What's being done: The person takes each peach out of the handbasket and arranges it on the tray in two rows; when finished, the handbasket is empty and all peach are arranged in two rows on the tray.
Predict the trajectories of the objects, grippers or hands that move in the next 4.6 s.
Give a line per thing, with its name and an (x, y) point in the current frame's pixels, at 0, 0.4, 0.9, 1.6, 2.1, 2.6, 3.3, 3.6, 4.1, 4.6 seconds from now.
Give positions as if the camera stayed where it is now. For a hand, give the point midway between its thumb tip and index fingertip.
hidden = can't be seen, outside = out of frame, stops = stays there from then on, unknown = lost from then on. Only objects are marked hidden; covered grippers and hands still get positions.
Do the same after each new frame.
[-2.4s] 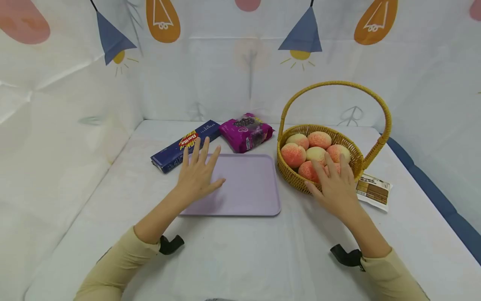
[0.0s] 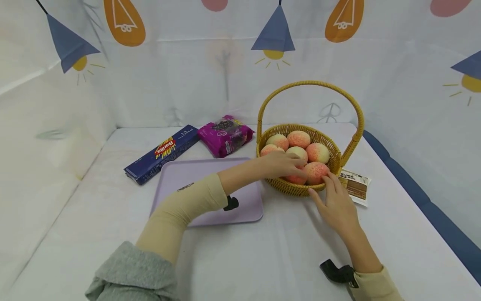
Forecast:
pink and yellow peach: (296, 177) (295, 175) (296, 175) (298, 174) (298, 174) (302, 173) (309, 170) (309, 168) (302, 159) (274, 149)

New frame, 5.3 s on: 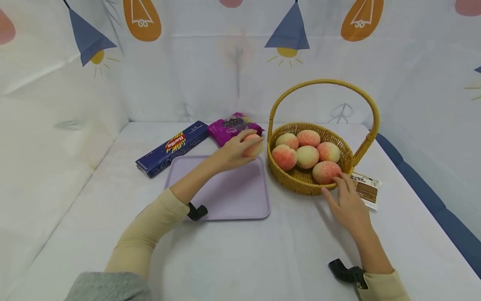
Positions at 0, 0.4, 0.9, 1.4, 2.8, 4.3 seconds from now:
pink and yellow peach: (252, 145) (230, 144) (205, 150) (188, 156) (187, 159) (188, 160)
left hand: (260, 149) (237, 148) (212, 153) (197, 157) (192, 158) (224, 156)

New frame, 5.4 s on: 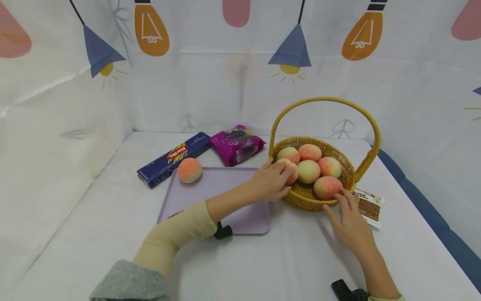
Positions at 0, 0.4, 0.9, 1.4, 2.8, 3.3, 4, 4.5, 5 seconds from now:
pink and yellow peach: (286, 171) (287, 170) (285, 169) (286, 167) (298, 158) (298, 156) (295, 158) (288, 156) (278, 155)
left hand: (292, 182) (294, 185) (295, 174) (295, 165) (310, 160) (309, 159) (303, 159) (295, 154) (284, 153)

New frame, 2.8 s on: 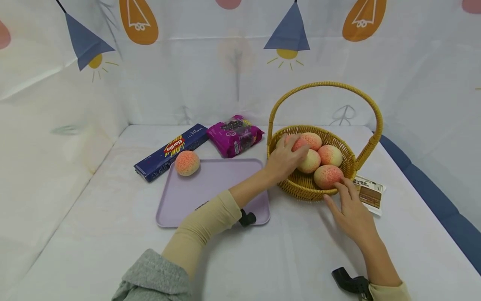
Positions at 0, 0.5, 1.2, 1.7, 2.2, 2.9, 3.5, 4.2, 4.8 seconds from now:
pink and yellow peach: (297, 149) (297, 147) (294, 149) (286, 147) (276, 147) (244, 140) (228, 146) (220, 157) (216, 163)
left hand: (310, 151) (308, 150) (302, 149) (293, 145) (281, 145) (249, 137) (234, 144) (227, 157) (223, 162)

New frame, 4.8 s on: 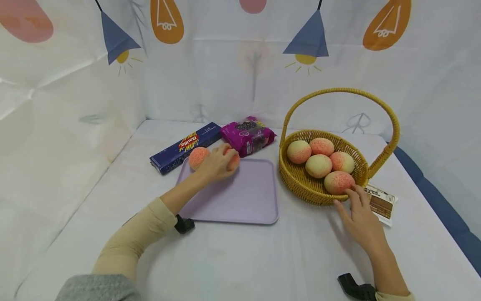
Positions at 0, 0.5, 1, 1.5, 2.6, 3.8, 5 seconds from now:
left hand: (236, 160) (234, 161) (235, 163) (235, 163) (272, 164) (344, 180) (356, 189)

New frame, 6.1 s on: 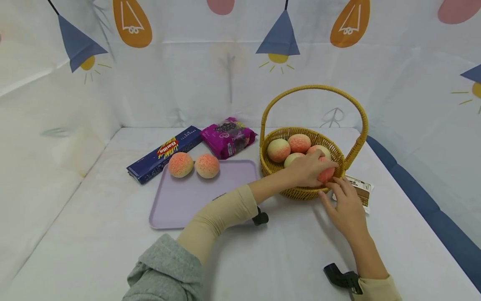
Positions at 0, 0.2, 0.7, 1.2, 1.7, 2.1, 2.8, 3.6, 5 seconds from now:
pink and yellow peach: (322, 170) (322, 168) (314, 159) (295, 152) (277, 148) (252, 149) (233, 154) (235, 162) (238, 163)
left hand: (335, 176) (333, 175) (325, 165) (306, 158) (286, 153) (262, 152) (243, 155) (245, 165) (254, 161)

